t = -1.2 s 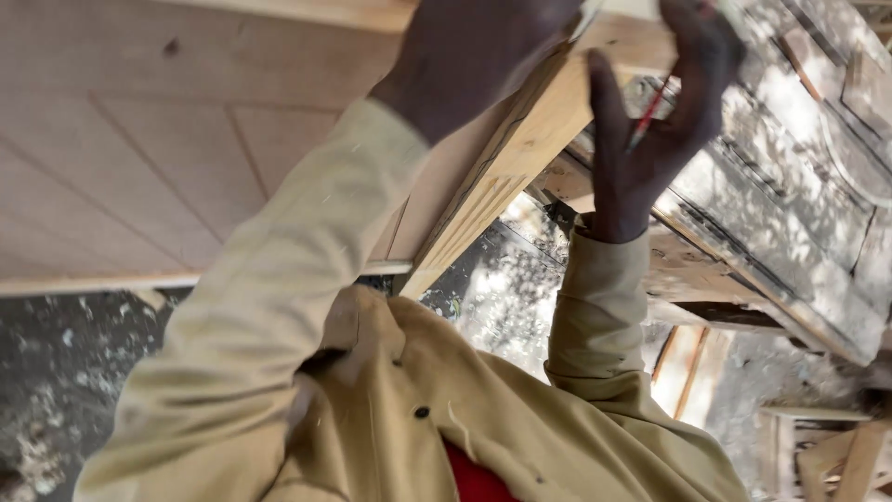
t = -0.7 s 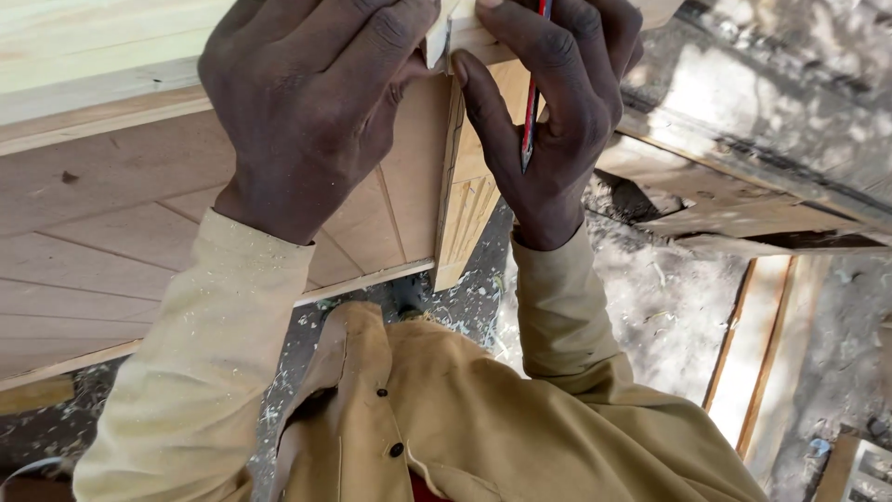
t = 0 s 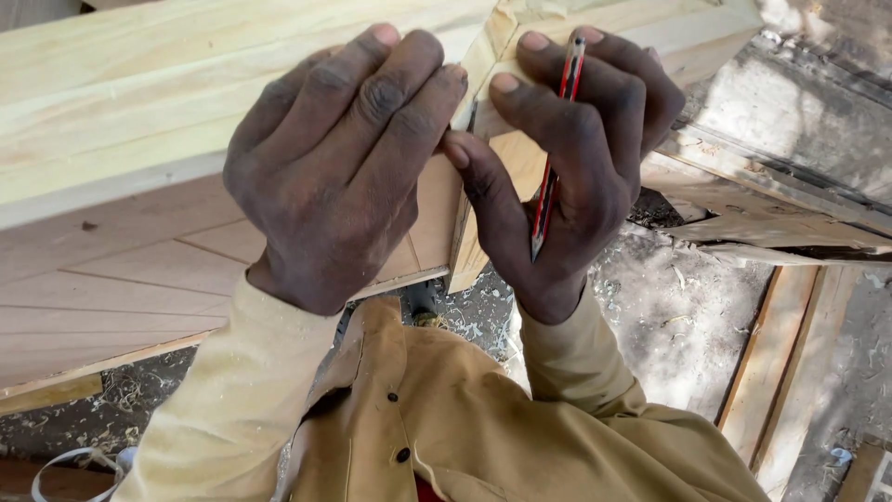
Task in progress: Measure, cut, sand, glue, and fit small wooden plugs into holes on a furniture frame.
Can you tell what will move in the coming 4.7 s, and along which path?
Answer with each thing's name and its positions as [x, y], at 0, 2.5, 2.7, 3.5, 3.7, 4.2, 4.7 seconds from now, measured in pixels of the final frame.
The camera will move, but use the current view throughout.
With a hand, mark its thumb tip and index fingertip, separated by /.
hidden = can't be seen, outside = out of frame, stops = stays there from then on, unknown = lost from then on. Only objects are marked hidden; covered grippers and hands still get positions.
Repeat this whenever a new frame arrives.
red and black pencil: [557, 144] [600, 171] [585, 206] outside outside outside outside
right hand: [443, 134]/[502, 87] [512, 136]/[515, 83] [498, 169]/[514, 104] outside outside outside outside

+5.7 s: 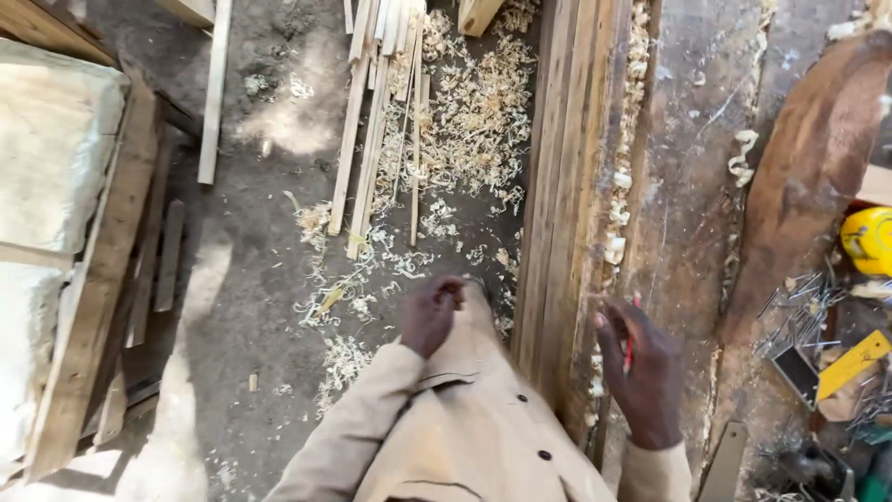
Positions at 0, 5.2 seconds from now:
left hand: [445, 287]/[459, 281] outside

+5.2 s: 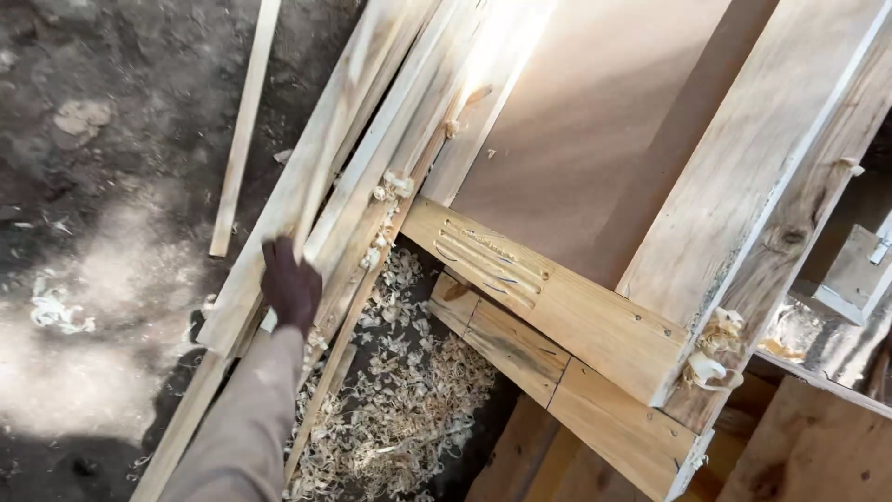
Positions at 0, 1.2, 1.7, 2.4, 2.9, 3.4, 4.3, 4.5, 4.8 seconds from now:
long thin pale wooden strip: [339, 119] [388, 162] [396, 173] outside outside outside outside outside outside
left hand: [302, 260]/[287, 237] [352, 323]/[345, 319] [346, 395]/[363, 414] outside outside outside outside outside outside

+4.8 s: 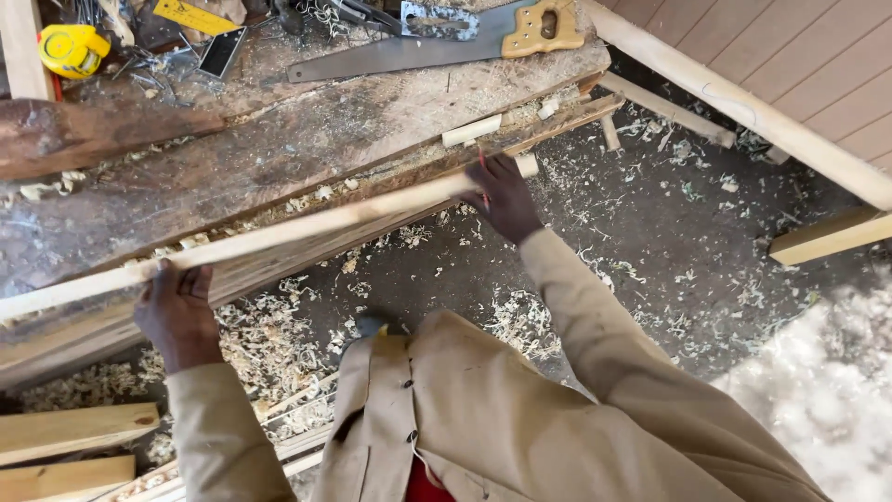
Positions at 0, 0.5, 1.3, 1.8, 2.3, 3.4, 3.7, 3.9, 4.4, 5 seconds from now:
red and black pencil: [482, 174] [509, 145] [419, 108] [428, 113] [422, 95] [409, 91] [385, 115] [381, 117] [417, 58] [379, 80]
long thin pale wooden strip: [209, 254] [219, 184] [192, 149] [222, 143] [219, 147] [223, 143] [224, 143] [227, 141] [216, 140] [173, 152]
short mitred wooden moulding piece: [471, 131] [467, 133] [371, 117] [376, 122] [370, 121] [372, 122] [373, 124] [373, 124] [325, 101] [248, 115]
left hand: [164, 262]/[171, 261] [148, 195]/[159, 202] [352, 128]/[342, 106] [357, 128]/[345, 106] [355, 128]/[345, 105] [353, 123]/[345, 103] [354, 121]/[346, 103] [353, 123]/[347, 103] [296, 106]/[286, 100] [247, 115]/[224, 108]
right hand: [456, 197]/[472, 174] [472, 134]/[482, 113] [376, 112]/[372, 86] [394, 114]/[382, 90] [387, 91]/[376, 78] [364, 65]/[366, 65] [357, 82]/[356, 82] [357, 83]/[354, 83] [405, 33]/[386, 34] [377, 61]/[353, 56]

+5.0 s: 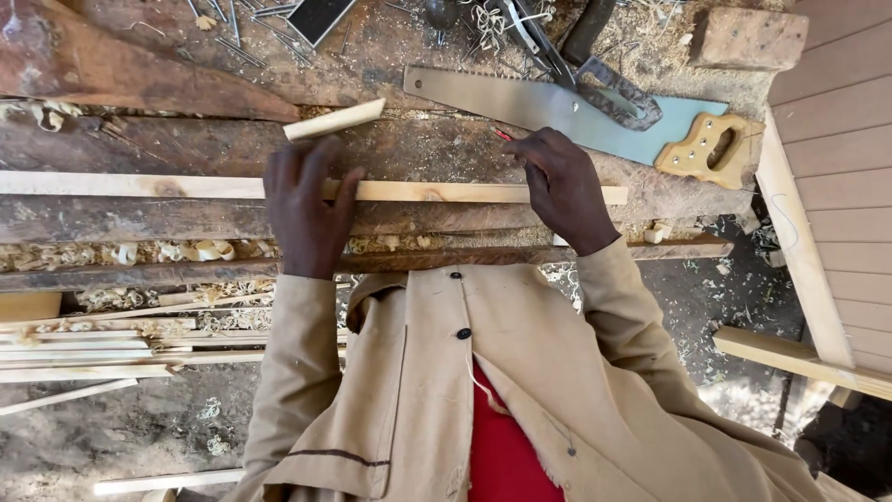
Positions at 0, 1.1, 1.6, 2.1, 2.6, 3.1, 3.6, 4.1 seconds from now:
red and black pencil: [507, 137] [511, 71] stops
long thin pale wooden strip: [237, 187] outside [106, 224] [277, 230] [316, 229] [296, 235] [319, 231] [307, 225]
left hand: [344, 157]/[317, 137] [392, 226]/[383, 216] [374, 244]/[369, 217] [384, 220]/[367, 212] [308, 212]/[267, 218] [308, 215]/[271, 224] [306, 216]/[275, 213] [302, 211]/[278, 211]

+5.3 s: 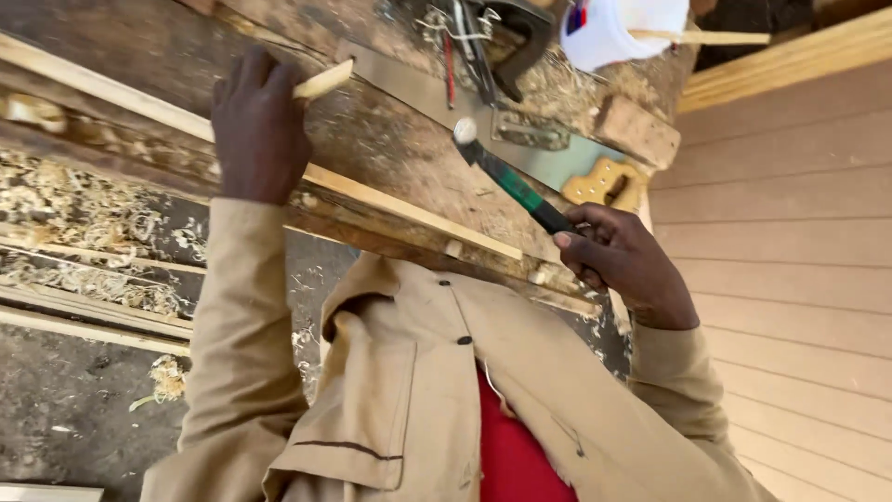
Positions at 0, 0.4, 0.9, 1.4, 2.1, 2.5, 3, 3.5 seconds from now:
short mitred wooden moulding piece: [315, 85] [339, 36] hidden hidden hidden hidden hidden hidden
green and black claw hammer: [527, 198] [548, 174] [576, 194] [566, 206] [562, 206] [562, 206] [553, 204] [540, 174]
tapered reddish-brown wooden board: outside outside [196, 3] [331, 95] [335, 84] [362, 89] [374, 97] [374, 97]
left hand: [303, 102]/[306, 92] [330, 67]/[323, 58] [217, 19]/[238, 24] [427, 122]/[439, 105] [415, 141]/[429, 101] [459, 179]/[452, 116] [494, 152]/[478, 145] [576, 190]/[539, 179]
right hand: [563, 241]/[556, 234] [560, 231]/[560, 228] [595, 248]/[600, 229] [593, 248]/[593, 218] [603, 241]/[602, 219] [604, 246]/[595, 227] [757, 278]/[657, 227] [678, 122]/[610, 173]

